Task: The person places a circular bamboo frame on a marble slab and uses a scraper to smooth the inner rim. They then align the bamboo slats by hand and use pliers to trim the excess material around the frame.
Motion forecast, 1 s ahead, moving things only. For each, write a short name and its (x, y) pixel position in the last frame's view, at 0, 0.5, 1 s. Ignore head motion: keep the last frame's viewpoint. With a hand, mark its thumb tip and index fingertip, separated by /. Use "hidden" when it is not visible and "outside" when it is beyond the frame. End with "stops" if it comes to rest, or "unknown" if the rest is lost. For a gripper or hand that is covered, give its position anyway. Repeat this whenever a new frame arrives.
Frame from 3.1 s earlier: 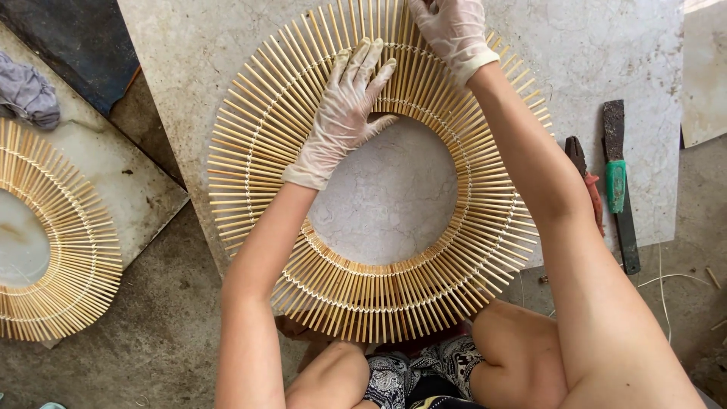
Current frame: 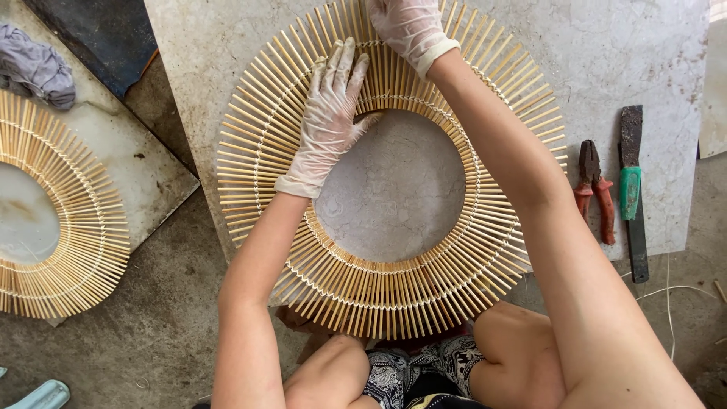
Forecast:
left hand: (384, 119)/(360, 51) (379, 115)/(358, 51) (414, 120)/(399, 47)

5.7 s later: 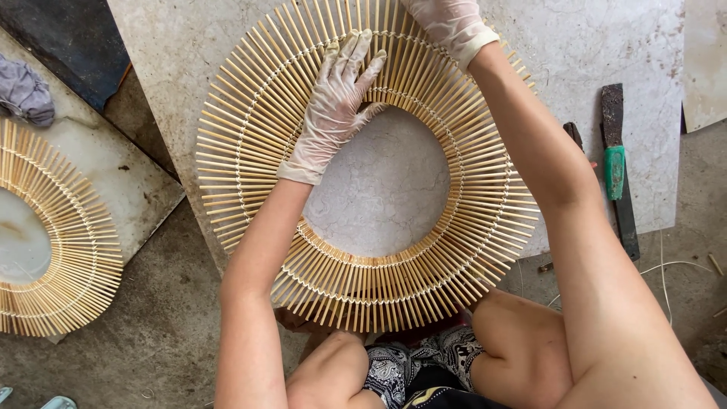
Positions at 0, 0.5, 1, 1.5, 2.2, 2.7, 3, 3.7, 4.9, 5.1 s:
round bamboo slat frame: (371, 173) (368, 172) (370, 173) (367, 174) (361, 173) (351, 136) (344, 133) (254, 120) (295, 85) (283, 91)
red-handled pliers: (579, 148) (579, 148) (579, 148) (579, 148) (579, 148) (579, 148) (579, 148) (579, 148) (470, 268) (423, 254)
left hand: (390, 109)/(383, 47) (394, 112)/(389, 53) (386, 109)/(379, 49) (391, 112)/(384, 47) (394, 119)/(389, 63) (416, 182)/(416, 139) (407, 186)/(410, 143) (329, 107)/(291, 65) (353, 159)/(355, 132) (344, 159)/(345, 136)

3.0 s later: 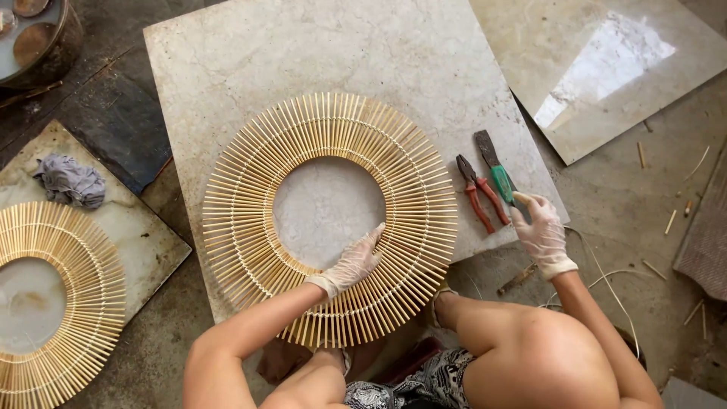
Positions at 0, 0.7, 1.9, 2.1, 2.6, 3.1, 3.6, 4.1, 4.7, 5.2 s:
round bamboo slat frame: (329, 216) (265, 211) (295, 186) (286, 191) (287, 202) (287, 205) (288, 204) (281, 206) (283, 197) (284, 188)
red-handled pliers: (477, 187) (477, 187) (426, 292) (398, 305) (390, 303) (391, 303) (386, 317) (396, 298) (391, 312) (472, 205)
left hand: (381, 253)/(380, 221) (318, 199)/(293, 176) (338, 236)/(338, 216) (331, 236)/(331, 220) (330, 236)/(328, 220) (328, 236)/(326, 221) (327, 241)/(324, 228) (322, 240)/(319, 219) (322, 244)/(322, 231) (339, 215)/(328, 194)
right hand: (512, 212)/(517, 195) (483, 196)/(493, 180) (438, 310)/(434, 295) (405, 320)/(403, 294) (397, 312)/(394, 287) (396, 314)/(394, 289) (386, 317)/(377, 320) (395, 308)/(396, 283) (388, 313)/(379, 320) (460, 216)/(478, 189)

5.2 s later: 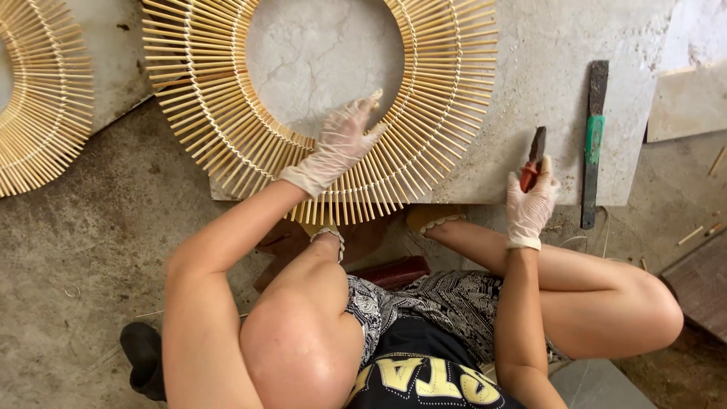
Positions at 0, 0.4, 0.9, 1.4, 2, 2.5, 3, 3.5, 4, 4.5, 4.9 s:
round bamboo slat frame: (324, 59) (328, 55) (389, 52) (433, 53) (335, 90) (346, 91) (342, 91) (337, 90) (394, 146) (411, 86) (391, 112)
red-handled pliers: (532, 169) (534, 159) (536, 156) (550, 173) (531, 196) stops
left hand: (383, 126)/(378, 92) (399, 122)/(389, 84) (470, 61)/(465, 50) outside (153, 98)/(174, 89) (272, 43)/(236, 0) unknown
right hand: (510, 176)/(548, 155) (517, 165)/(554, 149) (510, 170)/(540, 151) (535, 188)/(561, 167) (429, 253)/(422, 251) (402, 251)/(392, 249) (394, 246)/(384, 230) (401, 267)/(385, 250) (419, 236)/(414, 212) (559, 169)/(547, 150) (557, 166)/(567, 148)

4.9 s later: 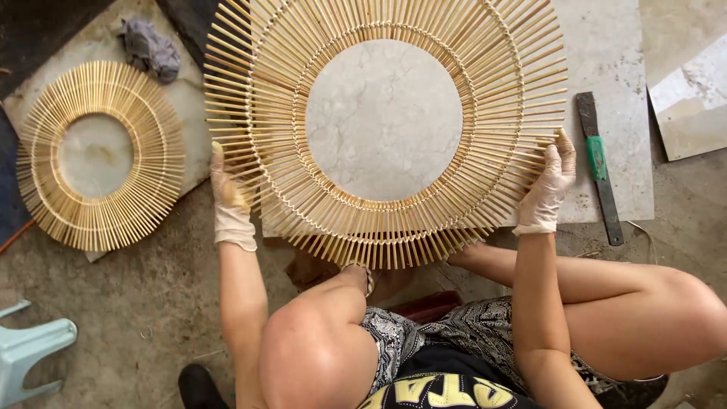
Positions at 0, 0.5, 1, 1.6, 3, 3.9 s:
round bamboo slat frame: (384, 119) (370, 127) (363, 124) (379, 115) (310, 122) (360, 118)
left hand: (214, 147)/(241, 137) (230, 151)/(256, 144) (205, 151)/(221, 138) (369, 152)/(371, 137) (297, 117)/(318, 119) (407, 165)/(404, 155)
right hand: (551, 146)/(558, 129) (517, 130)/(519, 117) (509, 119)/(516, 107) (459, 115)/(465, 100) (363, 108)/(365, 90) (472, 100)/(472, 95)

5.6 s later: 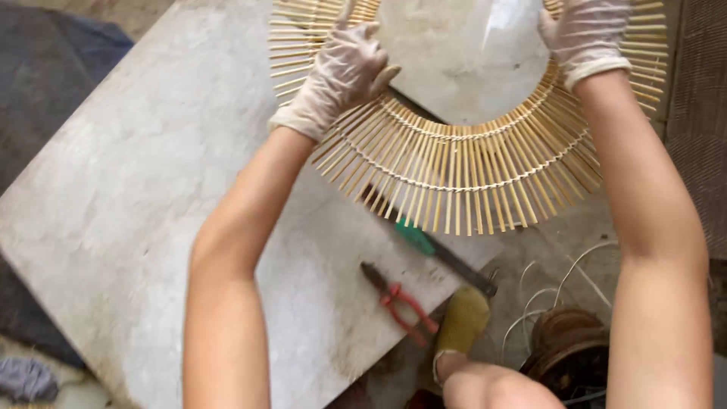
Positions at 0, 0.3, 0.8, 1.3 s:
round bamboo slat frame: (466, 51) (520, 34) (484, 50) outside
left hand: (398, 75)/(371, 69) (456, 53)/(432, 43) (432, 75)/(412, 61) (403, 40)/(385, 5)
right hand: (551, 16)/outside (587, 22)/outside (539, 47)/(563, 16) (577, 3)/outside

